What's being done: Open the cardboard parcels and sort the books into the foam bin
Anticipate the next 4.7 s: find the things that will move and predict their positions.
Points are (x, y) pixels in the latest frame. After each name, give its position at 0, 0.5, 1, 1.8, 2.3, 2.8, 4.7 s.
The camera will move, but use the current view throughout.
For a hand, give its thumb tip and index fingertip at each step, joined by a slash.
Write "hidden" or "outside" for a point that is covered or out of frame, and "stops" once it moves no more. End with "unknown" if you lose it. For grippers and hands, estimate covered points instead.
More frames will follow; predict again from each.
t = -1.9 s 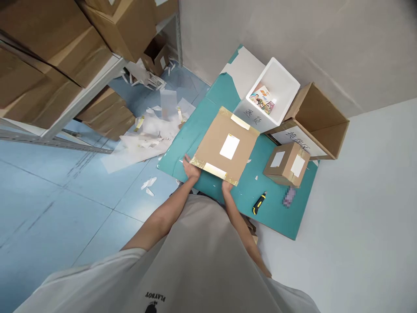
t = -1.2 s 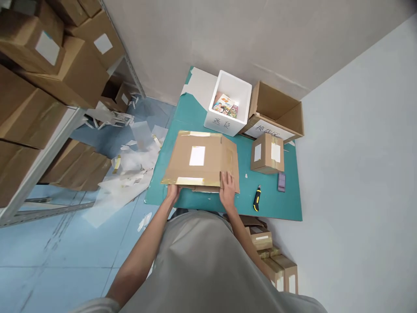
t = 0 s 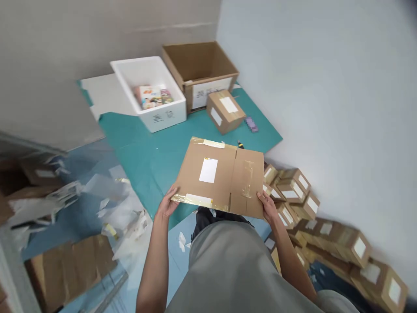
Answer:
large empty cardboard box: (222, 177) (247, 207) (270, 289) outside outside outside hidden
left hand: (178, 188)/(179, 182) (234, 206)/(233, 206) (294, 300)/(293, 300) outside outside outside (229, 126)/(221, 122)
right hand: (258, 194)/(256, 188) (320, 260)/(298, 246) outside outside outside outside unknown

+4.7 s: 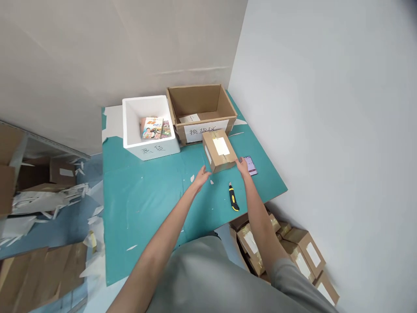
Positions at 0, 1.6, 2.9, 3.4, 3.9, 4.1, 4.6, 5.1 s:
small taped cardboard parcel: (219, 150) (167, 216) (166, 224) (168, 219) (170, 220) (167, 221) (168, 223) (183, 219)
left hand: (212, 173)/(208, 165) (146, 247)/(147, 239) (133, 241)/(139, 234) (148, 248)/(148, 239) (150, 252)/(150, 244) (149, 249)/(148, 241) (138, 240)/(142, 237) (192, 244)/(195, 232)

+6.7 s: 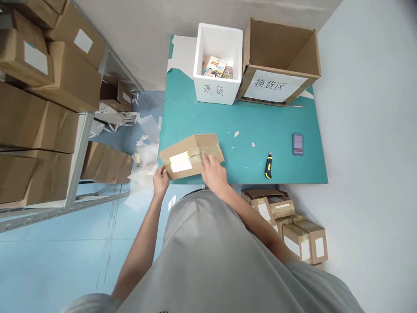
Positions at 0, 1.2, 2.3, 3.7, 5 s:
small taped cardboard parcel: (192, 156) (221, 162) (226, 147) stops
yellow and black utility knife: (268, 166) (268, 166) (274, 156) (217, 150) (241, 143)

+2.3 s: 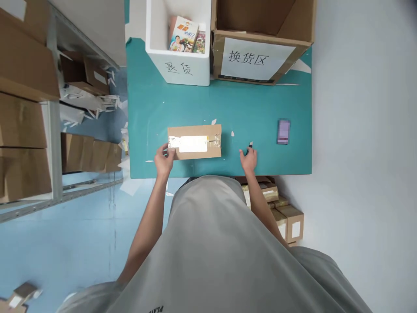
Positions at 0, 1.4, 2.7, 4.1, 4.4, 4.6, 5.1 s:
small taped cardboard parcel: (195, 142) (191, 144) (195, 143) (180, 142) (186, 146) (184, 147) (179, 146)
yellow and black utility knife: (250, 150) (179, 148) (203, 141) (207, 150) (214, 147) (213, 145) (170, 158)
left hand: (173, 150)/(168, 144) (179, 155)/(174, 142) (178, 151)/(172, 141) (161, 152)/(153, 142) unknown
right hand: (240, 151)/(244, 149) (180, 151)/(182, 145) (211, 143)/(205, 138) (196, 147)/(204, 153) (202, 146)/(212, 152) (201, 145)/(210, 148) (167, 164)/(174, 153)

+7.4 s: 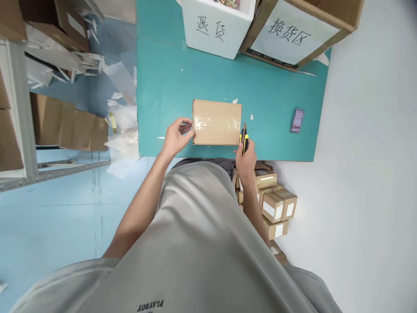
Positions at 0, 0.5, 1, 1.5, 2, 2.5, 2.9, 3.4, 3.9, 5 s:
small taped cardboard parcel: (217, 123) (208, 131) (208, 132) (210, 133) (208, 133) (210, 134) (206, 134) (201, 131) (200, 130) (190, 130)
yellow and black utility knife: (244, 141) (240, 143) (236, 142) (199, 155) (187, 150) (241, 137) (238, 139) (234, 143) (229, 140) (243, 143)
left hand: (194, 131)/(193, 125) (186, 142)/(184, 138) (188, 142)/(185, 138) (193, 150)/(190, 141) (189, 152)/(188, 142) (193, 144)/(185, 117) (183, 140)/(183, 116) (224, 141)/(229, 132) (222, 139)/(227, 132) (209, 138)/(215, 122)
right hand: (241, 144)/(243, 140) (237, 145)/(240, 141) (232, 149)/(235, 139) (203, 162)/(199, 149) (196, 162)/(192, 151) (241, 141)/(246, 129) (237, 143)/(243, 132) (233, 148)/(238, 137) (230, 148)/(234, 133) (238, 146)/(239, 142)

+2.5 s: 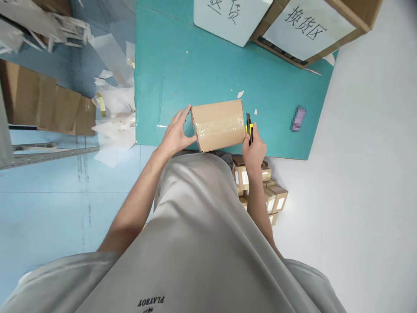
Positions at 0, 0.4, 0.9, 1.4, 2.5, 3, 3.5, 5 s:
small taped cardboard parcel: (218, 126) (214, 126) (211, 122) (209, 121) (200, 120) (189, 124) (230, 134) (227, 132)
yellow and black utility knife: (250, 131) (247, 133) (242, 137) (239, 133) (251, 137) (225, 136) (261, 134) (214, 131)
left hand: (201, 136)/(194, 106) (189, 130)/(191, 104) (234, 134)/(240, 125) (232, 133)/(237, 125) (219, 130)/(227, 114) (199, 130)/(203, 115) (207, 137)/(206, 135) (205, 137)/(204, 130)
right hand: (249, 136)/(255, 123) (245, 138)/(251, 126) (241, 143)/(246, 131) (239, 142)/(244, 127) (247, 141)/(247, 137) (223, 126)/(221, 132) (258, 136)/(256, 138) (223, 134)/(219, 131)

